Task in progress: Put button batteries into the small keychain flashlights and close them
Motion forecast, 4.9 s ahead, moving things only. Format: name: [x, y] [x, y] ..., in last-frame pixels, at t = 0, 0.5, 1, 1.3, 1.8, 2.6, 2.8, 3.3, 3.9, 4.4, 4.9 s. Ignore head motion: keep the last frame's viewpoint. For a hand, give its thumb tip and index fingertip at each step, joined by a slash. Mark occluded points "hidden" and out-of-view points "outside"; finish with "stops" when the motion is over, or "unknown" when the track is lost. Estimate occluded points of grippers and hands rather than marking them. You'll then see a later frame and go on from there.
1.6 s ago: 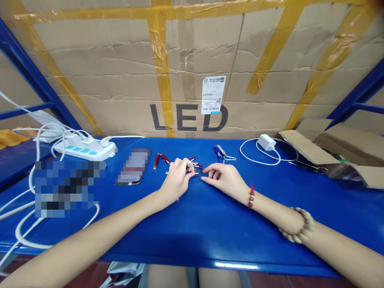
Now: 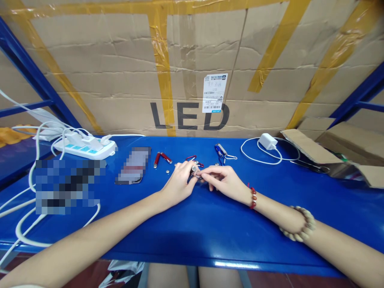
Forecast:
right hand: [201, 176]/[196, 176] [205, 168]/[203, 168] [203, 172]/[201, 167] [202, 172]/[198, 172] [204, 168]/[202, 167] [203, 172]/[205, 168] [203, 173]/[206, 168] [203, 172]/[198, 171] [202, 174]/[193, 165] [201, 181]/[192, 170] [201, 182]/[195, 177]

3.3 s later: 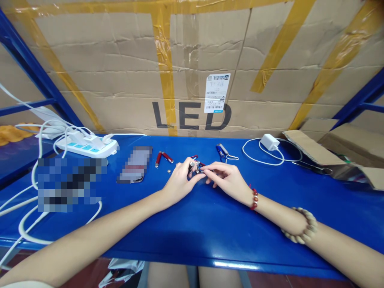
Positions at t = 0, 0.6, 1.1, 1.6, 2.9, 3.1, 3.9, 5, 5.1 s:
left hand: [203, 173]/[194, 173] [197, 167]/[194, 172] [200, 172]/[196, 175] [200, 172]/[196, 174] [209, 182]/[196, 174] [204, 177]/[196, 170] [201, 177]/[194, 171] [204, 176]/[205, 180] [204, 175]/[206, 180]
right hand: [205, 172]/[199, 171] [203, 174]/[195, 165] [203, 181]/[194, 170] [203, 182]/[197, 177] [207, 175]/[198, 168] [208, 170]/[201, 164] [210, 178]/[201, 167] [206, 178]/[201, 177] [206, 178]/[201, 176]

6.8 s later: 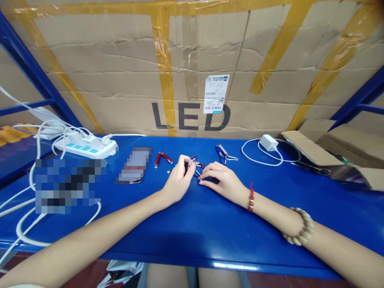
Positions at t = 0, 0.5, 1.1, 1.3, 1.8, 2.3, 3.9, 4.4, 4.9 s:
small silver flashlight cap: [199, 179] [202, 179] [204, 181] [187, 239] hidden hidden hidden hidden hidden
right hand: [201, 183]/[200, 181] [201, 184]/[197, 177] [204, 170]/[206, 176] [200, 178]/[201, 180] [198, 186]/[198, 188] [198, 187]/[200, 191] unknown

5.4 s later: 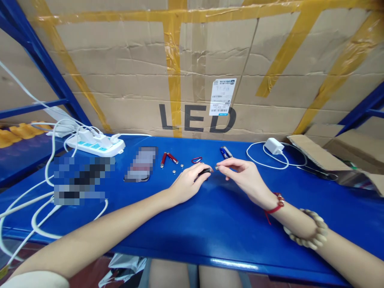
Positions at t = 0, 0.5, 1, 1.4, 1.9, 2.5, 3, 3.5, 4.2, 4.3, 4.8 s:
black keychain flashlight with carabiner: [205, 171] [211, 179] [210, 182] [208, 176] [209, 178] [208, 183] [209, 178] [209, 177] [210, 179] [210, 178] [209, 174]
small silver flashlight cap: [216, 168] [216, 180] [215, 182] [214, 175] [215, 178] [214, 184] [215, 177] [215, 177] [216, 179] [215, 177] [214, 174]
left hand: [210, 173]/[214, 172] [212, 183]/[219, 178] [213, 185]/[222, 179] [210, 176]/[216, 174] [211, 180]/[217, 179] [210, 184]/[207, 188] [211, 180]/[217, 174] [210, 179]/[216, 176] [212, 182]/[216, 174] [212, 180]/[217, 173] [210, 178]/[215, 172]
right hand: [217, 166]/[216, 165] [214, 182]/[218, 182] [213, 185]/[218, 187] [213, 179]/[218, 176] [219, 179]/[216, 180] [214, 183]/[218, 186] [215, 177]/[221, 186] [218, 180]/[216, 176] [217, 182]/[219, 183] [216, 181]/[217, 181] [218, 178]/[215, 172]

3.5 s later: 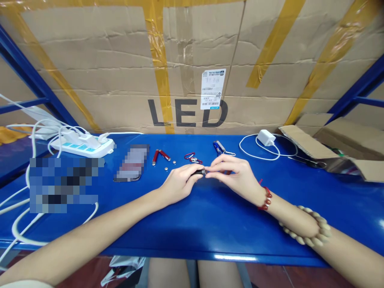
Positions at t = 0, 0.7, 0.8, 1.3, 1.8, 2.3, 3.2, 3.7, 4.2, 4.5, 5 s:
black keychain flashlight with carabiner: [199, 172] [200, 174] [200, 173] [198, 169] [201, 174] [201, 173] [200, 171] [202, 176] [201, 180] [201, 179] [200, 174]
small silver flashlight cap: [205, 172] [206, 174] [205, 172] [204, 169] [207, 174] [207, 173] [204, 172] [206, 176] [207, 180] [205, 179] [204, 174]
left hand: [200, 174]/[206, 170] [202, 176]/[206, 169] [202, 175]/[207, 167] [200, 173]/[205, 167] [202, 176]/[209, 176] [203, 177]/[209, 174] [201, 174]/[207, 172] [202, 178]/[210, 177] [202, 181]/[207, 183] [202, 179]/[203, 182] [202, 176]/[209, 173]
right hand: [207, 174]/[205, 171] [206, 177]/[209, 177] [206, 176]/[207, 176] [207, 173]/[205, 167] [208, 176]/[208, 178] [207, 175]/[209, 173] [211, 173]/[206, 173] [210, 176]/[208, 182] [210, 180]/[210, 186] [204, 179]/[215, 185] [203, 177]/[213, 182]

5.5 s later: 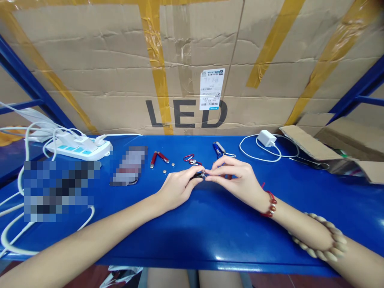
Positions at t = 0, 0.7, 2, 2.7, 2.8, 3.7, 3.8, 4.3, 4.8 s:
black keychain flashlight with carabiner: [199, 174] [201, 181] [199, 180] [202, 178] [201, 177] [200, 176] [200, 175] [191, 165] [198, 171]
small silver flashlight cap: [203, 174] [206, 182] [205, 180] [206, 176] [206, 176] [204, 175] [204, 175] [196, 162] [203, 170]
left hand: [199, 177]/[205, 170] [198, 181]/[207, 182] [201, 181]/[205, 182] [202, 180]/[209, 173] [202, 180]/[210, 174] [202, 180]/[208, 175] [201, 179]/[208, 174] [191, 166]/[197, 161] [195, 172]/[203, 168]
right hand: [208, 177]/[207, 175] [208, 180]/[208, 186] [202, 183]/[212, 186] [205, 176]/[212, 183] [205, 175]/[213, 183] [206, 173]/[207, 177] [206, 170]/[207, 176] [210, 164]/[210, 166] [208, 172]/[202, 168]

